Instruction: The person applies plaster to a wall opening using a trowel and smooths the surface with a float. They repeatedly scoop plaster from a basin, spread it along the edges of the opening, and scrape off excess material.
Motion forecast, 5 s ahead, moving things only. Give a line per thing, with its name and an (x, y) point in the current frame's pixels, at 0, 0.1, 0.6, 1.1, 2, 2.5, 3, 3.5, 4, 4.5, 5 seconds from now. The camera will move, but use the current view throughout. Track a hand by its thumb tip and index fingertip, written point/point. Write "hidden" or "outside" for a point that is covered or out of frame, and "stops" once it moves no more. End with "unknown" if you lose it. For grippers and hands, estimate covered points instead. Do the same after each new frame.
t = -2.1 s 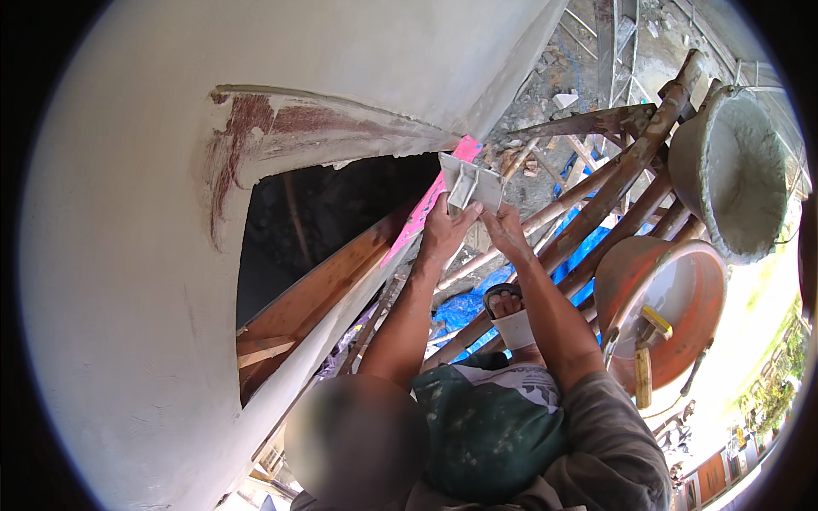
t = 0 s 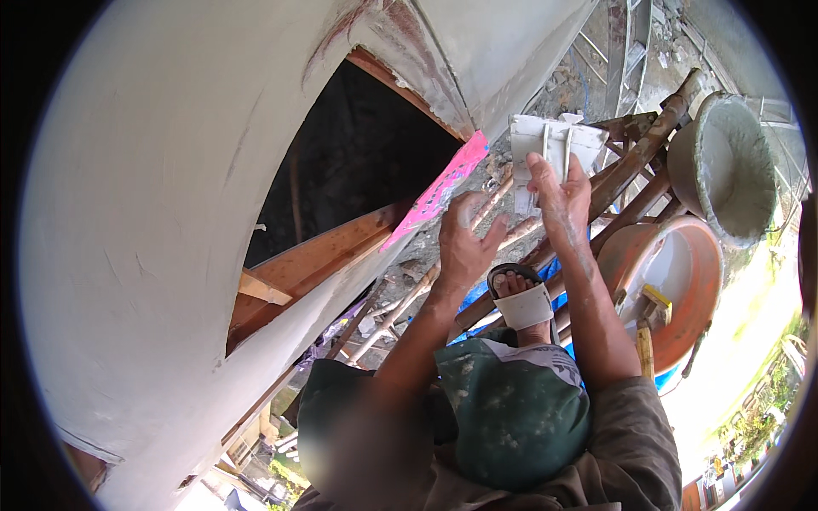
white plastering float: (555, 153) (577, 122) (515, 140) (568, 158) (530, 139) (527, 137) (526, 132) (532, 117) (563, 133) (518, 124) (529, 117)
left hand: (503, 217)/(481, 192) (482, 222)/(460, 200) (451, 204)/(417, 154) (446, 213)/(464, 208) (478, 135)/(478, 137) (481, 134)/(476, 135) (479, 135)/(469, 137) (481, 148)/(463, 135) (499, 166)/(480, 147) (483, 144)/(468, 141) (484, 142)/(469, 136)
right hand: (529, 154)/(532, 155) (565, 123)/(568, 122) (497, 207)/(498, 172) (740, 196)/(724, 163) (526, 154)/(521, 144) (526, 151)/(522, 143) (521, 147)/(520, 137) (526, 141)/(526, 128) (555, 151)/(555, 133) (519, 143)/(519, 133) (525, 138)/(525, 124)

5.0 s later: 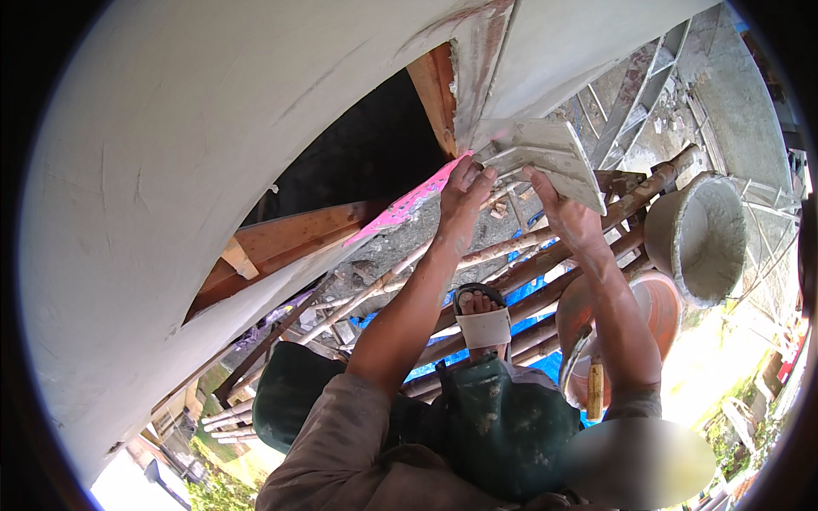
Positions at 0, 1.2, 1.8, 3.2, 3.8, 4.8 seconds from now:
white plastering float: (537, 156) (394, 245) (403, 251) (535, 202) (530, 195) (547, 219)
left hand: (489, 168)/(470, 158) (385, 287)/(368, 290) (394, 290)/(376, 294) (488, 207)/(495, 182) (489, 197)/(491, 173) (492, 214)/(504, 188)
right hand: (531, 174)/(532, 162) (466, 138)/(488, 123) (465, 127)/(486, 113) (575, 250)/(575, 225) (570, 236)/(570, 211) (589, 287)/(595, 257)

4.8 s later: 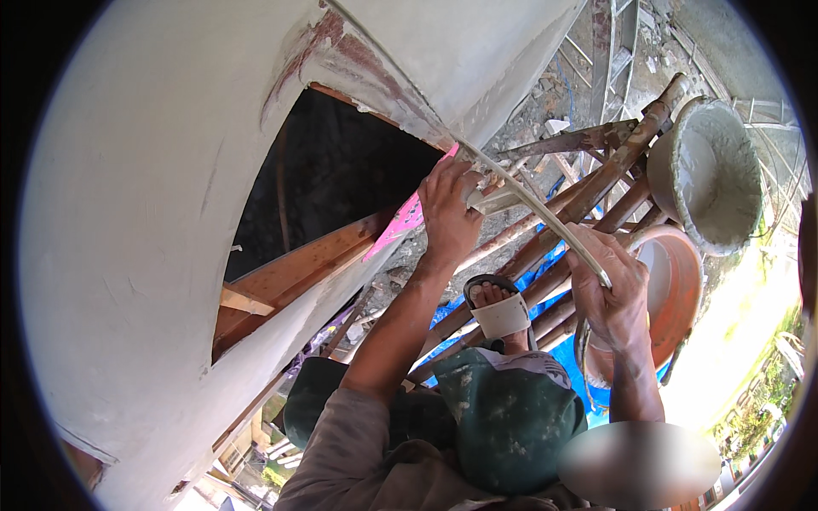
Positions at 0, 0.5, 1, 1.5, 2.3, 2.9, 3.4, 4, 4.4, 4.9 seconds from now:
white plastering float: (524, 198) (513, 186) (514, 188) (517, 182) (521, 211) (729, 160) (713, 206) stops
pointed trowel with yellow wooden handle: (621, 341) (621, 341) (621, 341) (621, 341) (621, 341) (621, 341) (621, 341) (623, 326) (633, 383) (600, 467)
left hand: (476, 204)/(477, 176) (476, 181)/(468, 162) (464, 191)/(469, 166) (474, 178)/(469, 161) (460, 261)/(446, 247) (374, 259)/(366, 232) (363, 291)/(358, 274) (393, 300)/(389, 273) (398, 340)/(398, 310) (380, 344)/(381, 314)
right hand: (576, 263)/(573, 230) (562, 242)/(558, 219) (562, 258)/(560, 227) (567, 251)/(566, 223) (444, 313)/(468, 258) (736, 180)/(743, 163) (663, 271)/(679, 260) (604, 328)/(621, 315) (645, 390)/(653, 389) (581, 451)/(596, 421)

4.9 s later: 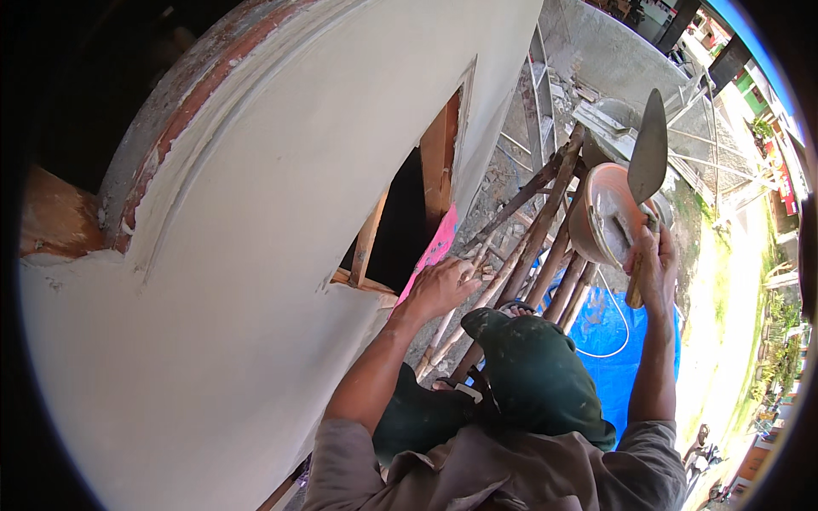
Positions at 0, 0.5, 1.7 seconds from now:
pointed trowel with yellow wooden handle: (647, 192) (532, 207) (496, 91)
left hand: (477, 284)/(468, 267) (453, 278)/(444, 268) (451, 340)/(442, 314)
right hand: (643, 227)/(637, 224) (538, 243)/(533, 247) (488, 104)/(469, 111)

